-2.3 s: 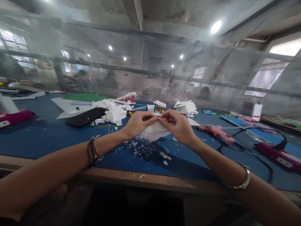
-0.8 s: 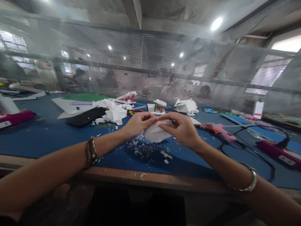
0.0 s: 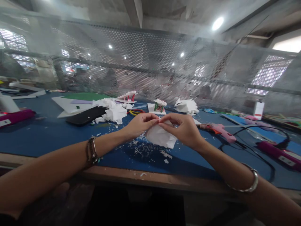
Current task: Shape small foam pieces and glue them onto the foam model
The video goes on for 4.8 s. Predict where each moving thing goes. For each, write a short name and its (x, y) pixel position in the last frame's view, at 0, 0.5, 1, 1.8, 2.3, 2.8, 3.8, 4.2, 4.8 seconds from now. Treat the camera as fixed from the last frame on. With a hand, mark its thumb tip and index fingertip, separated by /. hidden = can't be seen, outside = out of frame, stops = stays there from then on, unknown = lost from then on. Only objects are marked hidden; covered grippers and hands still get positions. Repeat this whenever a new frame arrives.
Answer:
right hand: (160, 125)/(159, 125) (162, 126)/(159, 124) (161, 123)/(161, 124) (162, 121)/(163, 122) (163, 119)/(164, 120) (162, 119)/(161, 117) (163, 120)/(163, 121) (165, 118)/(162, 118) (162, 125)/(157, 122)

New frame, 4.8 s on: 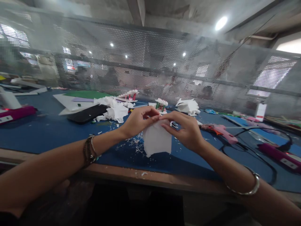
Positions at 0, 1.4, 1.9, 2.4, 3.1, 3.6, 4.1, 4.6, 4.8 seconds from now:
thin white foam sheet: (158, 137) (167, 139) (166, 137) (164, 138) (162, 139) (168, 140) (169, 138) (163, 139) (161, 138)
left hand: (161, 118)/(160, 119) (163, 122)/(162, 123) (165, 121)/(163, 122) (162, 119)/(164, 119) (161, 120)/(162, 121) (165, 124)/(161, 124) (168, 124)/(165, 121) (159, 121)/(161, 116) (159, 120)/(160, 118)
right hand: (164, 124)/(159, 122) (165, 120)/(164, 122) (166, 119)/(166, 121) (167, 118)/(168, 118) (167, 119)/(169, 120) (165, 122)/(165, 122) (168, 121)/(170, 122) (167, 120)/(165, 116) (165, 120)/(166, 120)

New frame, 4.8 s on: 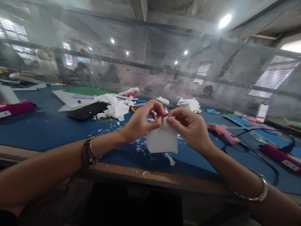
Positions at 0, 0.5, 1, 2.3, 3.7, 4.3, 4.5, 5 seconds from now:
thin white foam sheet: (163, 137) (170, 135) (164, 131) (162, 127) (166, 137) (169, 136) (171, 138) (170, 140)
left hand: (161, 119)/(162, 116) (171, 122)/(172, 116) (165, 115)/(165, 113) (160, 112)/(157, 112) (163, 119)/(162, 119) (163, 123)/(163, 123) (163, 124)/(163, 125) (166, 127)/(166, 124)
right hand: (168, 119)/(168, 119) (173, 117)/(174, 118) (173, 116)/(170, 110) (173, 111)/(176, 108) (166, 122)/(161, 119) (166, 123)/(163, 123) (165, 122)/(165, 124) (165, 120)/(167, 123)

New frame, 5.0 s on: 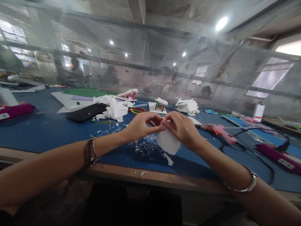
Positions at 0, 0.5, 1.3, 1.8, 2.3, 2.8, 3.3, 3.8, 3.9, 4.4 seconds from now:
thin white foam sheet: (168, 140) (165, 135) (158, 133) (165, 131) (160, 134) (166, 135) (163, 137) (161, 133) (162, 133) (168, 135)
left hand: (165, 127)/(164, 125) (162, 119)/(165, 119) (163, 120)/(162, 118) (165, 124)/(171, 121) (164, 119)/(169, 117) (166, 123)/(169, 119) (163, 118)/(166, 116) (163, 116)/(161, 118) (163, 117)/(161, 119) (163, 118)/(164, 120)
right hand: (163, 121)/(165, 123) (167, 118)/(168, 119) (167, 123)/(168, 123) (171, 123)/(170, 125) (170, 123)/(170, 125) (170, 122)/(170, 122) (168, 118)/(168, 119) (162, 124)/(165, 118) (164, 122)/(165, 117) (167, 119)/(167, 121)

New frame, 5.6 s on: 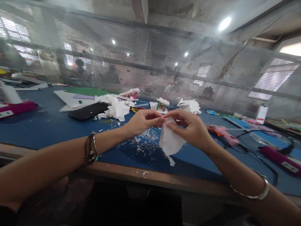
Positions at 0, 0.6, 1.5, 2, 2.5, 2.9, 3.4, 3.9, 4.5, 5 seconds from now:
left hand: (165, 121)/(164, 122) (164, 123)/(164, 124) (167, 123)/(167, 123) (164, 118)/(167, 117) (163, 118)/(166, 117) (166, 119)/(168, 119) (168, 120)/(171, 115) (169, 118)/(171, 116) (169, 121)/(171, 116) (169, 121)/(169, 119)
right hand: (168, 125)/(164, 120) (169, 126)/(164, 126) (169, 120)/(169, 123) (171, 119)/(171, 120) (170, 121)/(170, 122) (172, 121)/(170, 123) (172, 122)/(170, 124) (172, 122)/(169, 124) (171, 121)/(173, 122) (171, 121)/(172, 122)

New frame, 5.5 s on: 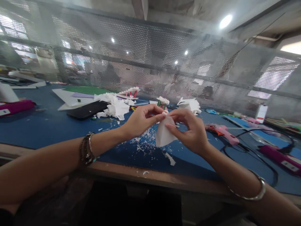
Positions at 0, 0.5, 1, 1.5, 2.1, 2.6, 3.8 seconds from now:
thin white foam sheet: (166, 132) (167, 133) (166, 134) (170, 136) (172, 136) (168, 135) (164, 131)
left hand: (167, 117)/(165, 117) (165, 119)/(164, 119) (165, 119)/(164, 119) (165, 120)/(163, 122) (166, 122)/(167, 123) (167, 123)/(169, 122) (164, 119)/(168, 120)
right hand: (168, 125)/(169, 117) (171, 121)/(164, 120) (166, 124)/(163, 123) (167, 125)/(165, 125) (167, 122)/(169, 125) (169, 121)/(169, 124) (168, 121)/(170, 122)

